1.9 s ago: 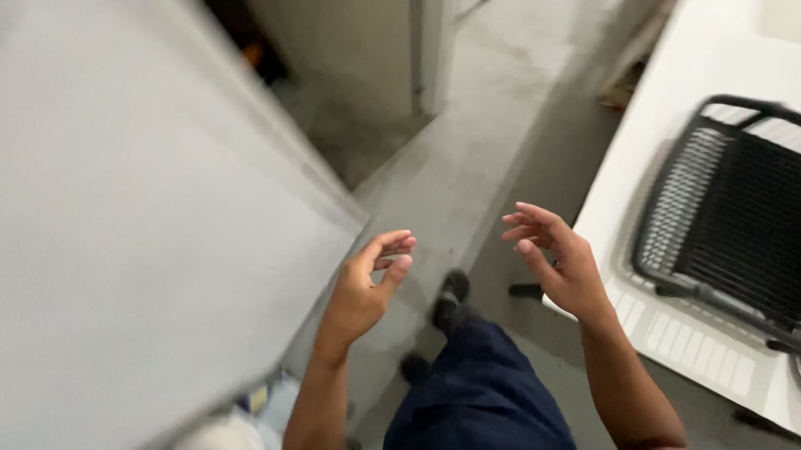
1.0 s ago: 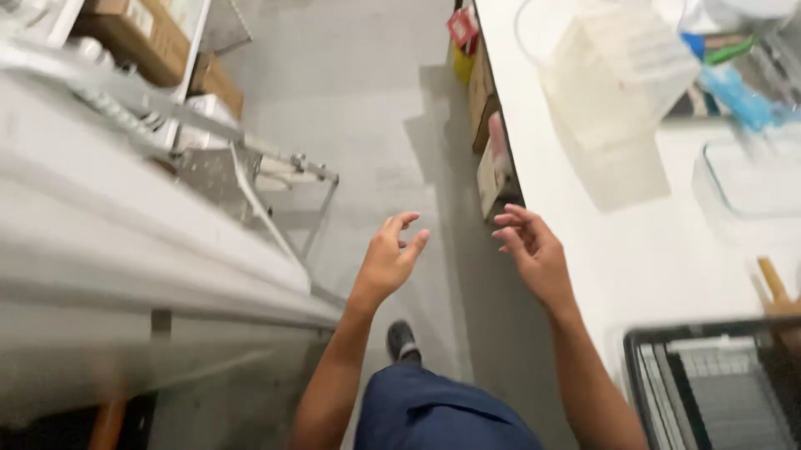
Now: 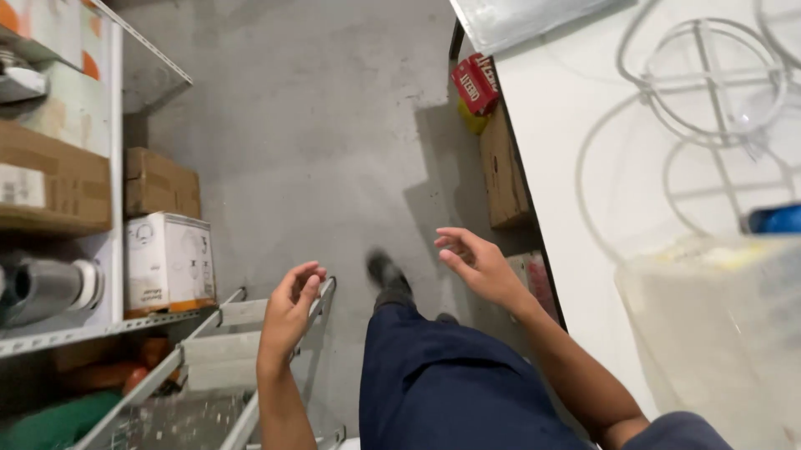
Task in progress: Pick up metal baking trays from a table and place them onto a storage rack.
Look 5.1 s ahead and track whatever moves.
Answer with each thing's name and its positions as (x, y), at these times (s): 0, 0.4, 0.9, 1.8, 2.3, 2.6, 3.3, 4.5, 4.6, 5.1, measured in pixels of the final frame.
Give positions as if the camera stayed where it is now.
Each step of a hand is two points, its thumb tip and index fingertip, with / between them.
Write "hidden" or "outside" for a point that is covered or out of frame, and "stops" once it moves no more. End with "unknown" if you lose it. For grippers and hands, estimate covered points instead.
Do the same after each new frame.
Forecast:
left hand: (313, 278)/(318, 266) (313, 60)/(320, 57) outside outside outside outside outside outside outside outside
right hand: (443, 255)/(437, 233) (385, 53)/(385, 39) outside outside outside outside outside outside outside outside

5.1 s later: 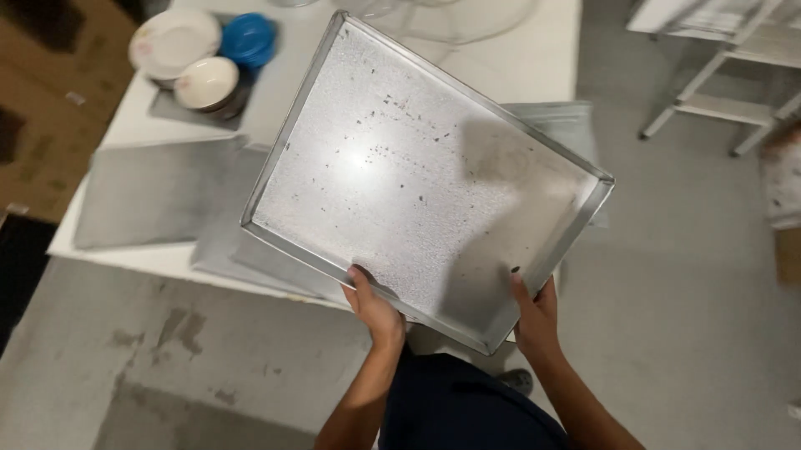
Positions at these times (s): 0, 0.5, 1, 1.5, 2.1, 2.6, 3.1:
deep speckled metal baking tray: (423, 181) (747, 263) outside (790, 32) outside outside outside
left hand: (354, 264)/(345, 262) (553, 200)/(582, 202) (680, 147)/(670, 141) (706, 3)/(663, 39) outside outside outside
right hand: (521, 280)/(530, 257) outside outside outside outside outside outside

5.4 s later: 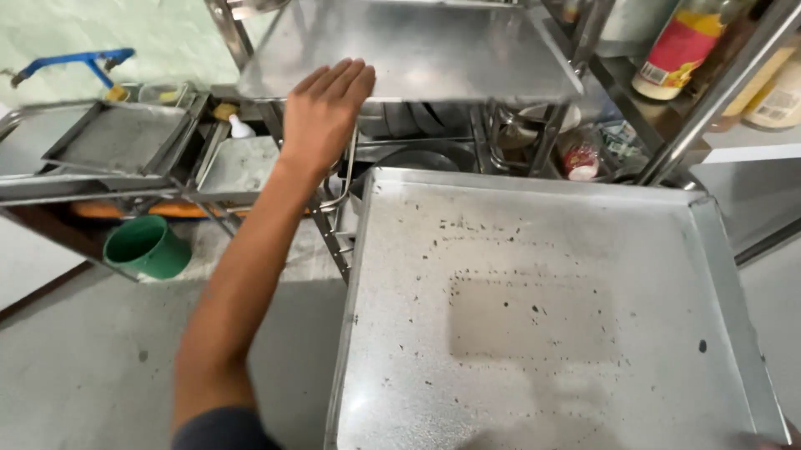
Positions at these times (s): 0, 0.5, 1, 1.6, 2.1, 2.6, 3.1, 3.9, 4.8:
deep speckled metal baking tray: hidden (493, 261) (535, 144) (502, 77) (551, 55) (434, 9) (434, 9) (434, 9) hidden
flat shiny metal baking sheet: (413, 50) (360, 107) (200, 264) (211, 241) (311, 198) (427, 118) (428, 59) (442, 51) (365, 27)
left hand: (368, 86)/(371, 72) (123, 223)/(132, 193) outside outside (75, 312)/(108, 283) (327, 145)/(340, 139) (369, 100)/(380, 80) (418, 93)/(404, 79) (331, 287)/(294, 268)

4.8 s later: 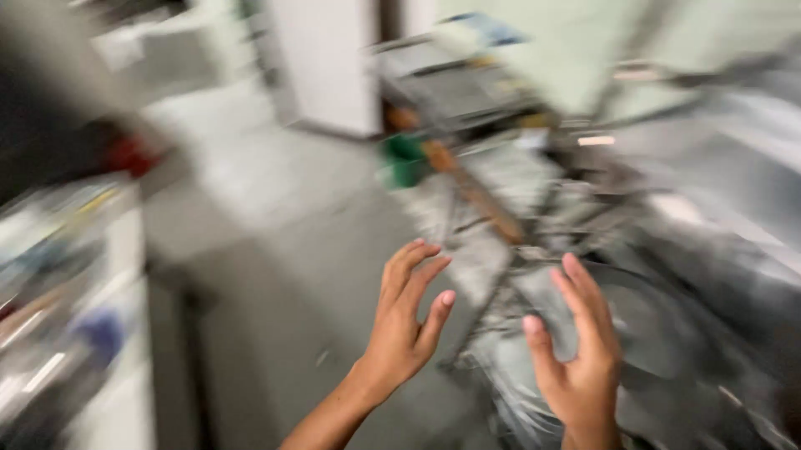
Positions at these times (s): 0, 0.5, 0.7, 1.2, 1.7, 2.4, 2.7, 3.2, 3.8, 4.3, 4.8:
left hand: (454, 300)/(450, 261) outside unknown
right hand: (527, 325)/(552, 281) outside outside unknown

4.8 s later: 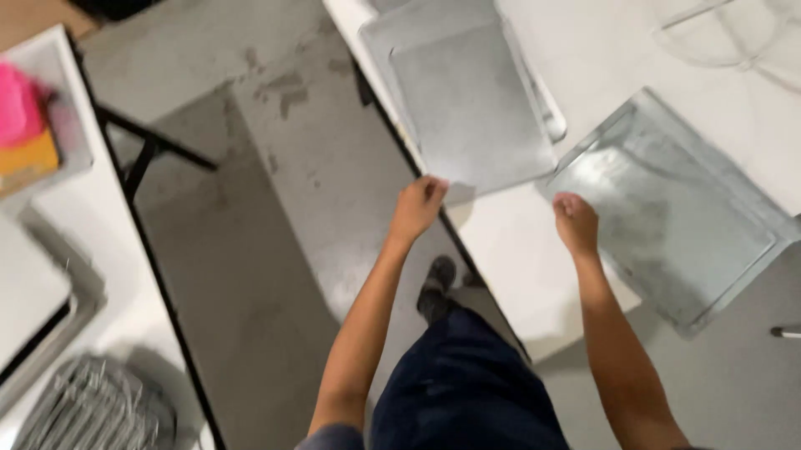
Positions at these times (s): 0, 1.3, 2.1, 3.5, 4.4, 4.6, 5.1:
shallow metal baking sheet: (473, 112) (597, 151) outside outside outside outside outside
left hand: (444, 193)/(440, 198) (485, 161)/(487, 163) (712, 404)/(678, 408) outside outside outside outside
right hand: (552, 207)/(555, 204) (618, 285)/(585, 280) outside outside outside outside outside

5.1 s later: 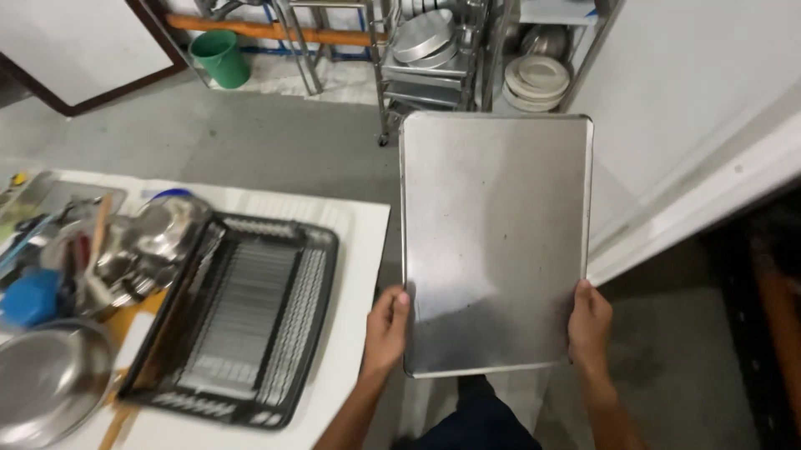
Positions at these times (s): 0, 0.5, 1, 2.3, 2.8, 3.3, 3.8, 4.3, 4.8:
shallow metal baking sheet: (496, 243) (456, 42) outside outside outside outside outside hidden hidden
left hand: (404, 294)/(413, 298) (415, 85)/(422, 86) outside outside outside outside outside outside (609, 210)/(605, 233)
right hand: (584, 284)/(570, 286) (503, 101)/(515, 57) outside outside outside outside outside outside (538, 221)/(542, 241)

